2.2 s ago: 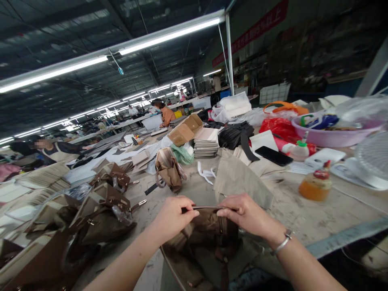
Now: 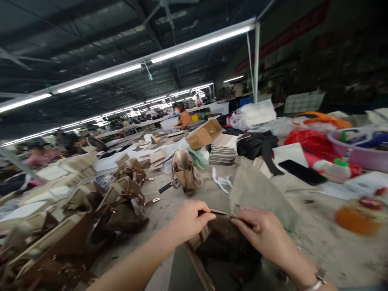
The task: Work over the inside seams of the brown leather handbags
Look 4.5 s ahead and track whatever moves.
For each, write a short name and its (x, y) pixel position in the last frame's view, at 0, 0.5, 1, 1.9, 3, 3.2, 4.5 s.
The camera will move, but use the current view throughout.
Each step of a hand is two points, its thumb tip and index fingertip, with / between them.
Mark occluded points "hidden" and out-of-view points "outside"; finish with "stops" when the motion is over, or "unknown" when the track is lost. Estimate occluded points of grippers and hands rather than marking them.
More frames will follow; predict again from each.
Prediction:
brown leather handbag: (223, 252) (228, 247) (227, 249) (226, 259) (232, 256) (231, 256) (235, 253)
left hand: (216, 216)/(214, 218) (215, 209)/(213, 214) (213, 208)/(211, 213) (209, 229)/(215, 211) (218, 210)/(216, 213) (218, 210)/(216, 213) (221, 215)/(221, 217)
right hand: (237, 220)/(238, 228) (236, 219)/(240, 228) (236, 219)/(242, 229) (239, 222)/(246, 234) (235, 216)/(239, 226) (228, 219)/(232, 218) (237, 212)/(242, 221)

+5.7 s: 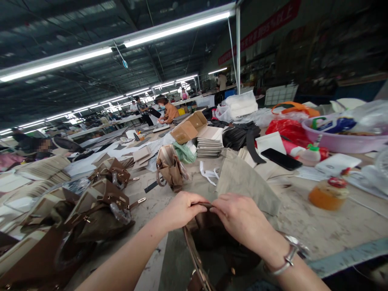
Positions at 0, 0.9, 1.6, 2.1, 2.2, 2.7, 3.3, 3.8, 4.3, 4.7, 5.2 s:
brown leather handbag: (218, 249) (216, 265) (217, 261) (213, 258) (213, 257) (213, 257) (208, 266) (210, 259) (214, 255) (217, 252) (211, 254)
left hand: (205, 209)/(211, 209) (191, 226)/(188, 227) (196, 222)/(187, 225) (197, 220)/(188, 223) (196, 219)/(187, 223) (195, 224)/(191, 223) (183, 221)/(189, 213) (188, 215)/(186, 223) (198, 220)/(196, 215) (195, 209)/(196, 216) (188, 212)/(187, 219)
right hand: (215, 209)/(218, 216) (212, 221)/(220, 232) (213, 223)/(196, 213) (206, 217)/(201, 210) (205, 215)/(204, 215) (200, 214)/(202, 219) (200, 215)/(204, 223) (202, 210)/(208, 217) (204, 205)/(205, 209) (202, 211)/(199, 207) (199, 207)/(206, 213)

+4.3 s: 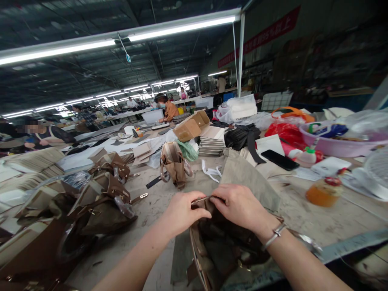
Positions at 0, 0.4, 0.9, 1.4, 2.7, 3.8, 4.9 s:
brown leather handbag: (226, 244) (229, 241) (223, 243) (224, 246) (227, 246) (219, 252) (190, 243)
left hand: (209, 212)/(207, 208) (205, 202)/(206, 208) (198, 205)/(198, 211) (198, 208)/(200, 210) (195, 203)/(201, 206) (191, 209)/(191, 210) (183, 208)/(182, 206)
right hand: (214, 198)/(215, 202) (214, 203)/(210, 200) (210, 200)/(216, 206) (214, 202)/(213, 206) (214, 200)/(215, 207) (200, 201)/(204, 206) (188, 210)/(189, 208)

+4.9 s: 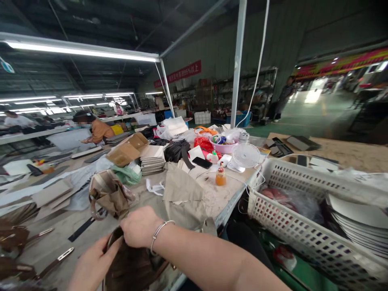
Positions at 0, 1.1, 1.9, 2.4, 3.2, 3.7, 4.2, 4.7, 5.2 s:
brown leather handbag: (130, 265) (124, 289) (126, 269) (131, 266) (130, 268) (132, 269) (132, 267) (133, 266) (129, 268)
grey-green cloth: (183, 198) (183, 198) (173, 203) (150, 236) (150, 240) (135, 217) (125, 216) (146, 238) (143, 239)
left hand: (119, 237)/(121, 235) (119, 255)/(119, 255) (119, 241)/(127, 229) (119, 239)/(126, 236) (119, 239)/(124, 238) (118, 239)/(126, 237) (117, 239)/(125, 237) (119, 239)/(125, 239) (118, 239)/(126, 235)
right hand: (124, 235)/(126, 233) (135, 224)/(133, 223) (166, 188)/(168, 189) (115, 229)/(113, 237) (118, 227)/(113, 234) (126, 212)/(126, 218) (125, 216)/(125, 224) (120, 223)/(122, 228) (118, 223)/(119, 230)

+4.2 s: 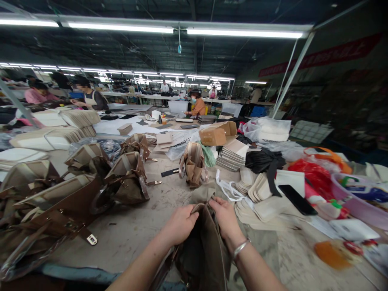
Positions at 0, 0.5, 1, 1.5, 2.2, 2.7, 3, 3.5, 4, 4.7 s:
brown leather handbag: (201, 251) (203, 253) (201, 252) (201, 253) (198, 258) (207, 289) (213, 276) (214, 273) (200, 256) (193, 232)
grey-green cloth: (212, 202) (229, 249) (230, 249) (229, 229) (237, 247) (243, 233) (247, 236) (245, 249) (250, 239) (246, 237)
left hand: (198, 214)/(202, 217) (198, 213)/(200, 217) (198, 213)/(202, 215) (198, 213)/(202, 216) (179, 197)/(196, 206) (187, 244)/(189, 239) (190, 239)/(195, 229) (192, 236)/(197, 229) (187, 225)/(186, 214) (210, 281)/(190, 231)
right hand: (209, 199)/(205, 205) (205, 203)/(205, 208) (206, 203)/(204, 210) (219, 206)/(217, 214) (225, 221)/(229, 231) (189, 233)/(190, 236) (200, 215)/(204, 221) (204, 212)/(206, 219) (257, 208)/(250, 205) (212, 205)/(206, 205)

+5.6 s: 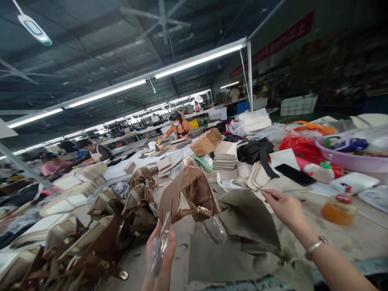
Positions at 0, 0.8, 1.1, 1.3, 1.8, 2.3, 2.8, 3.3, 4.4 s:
brown leather handbag: (189, 198) (213, 222) (215, 243) (211, 247) (208, 245) (208, 243) (205, 246) (206, 244) (202, 243)
right hand: (264, 193)/(263, 192) (246, 243)/(245, 246) (244, 243)/(237, 236) (237, 249)/(232, 241) (221, 237)/(221, 219) (205, 206)/(204, 210) (201, 211)/(205, 211) (203, 216)/(205, 210) (203, 206)/(206, 211)

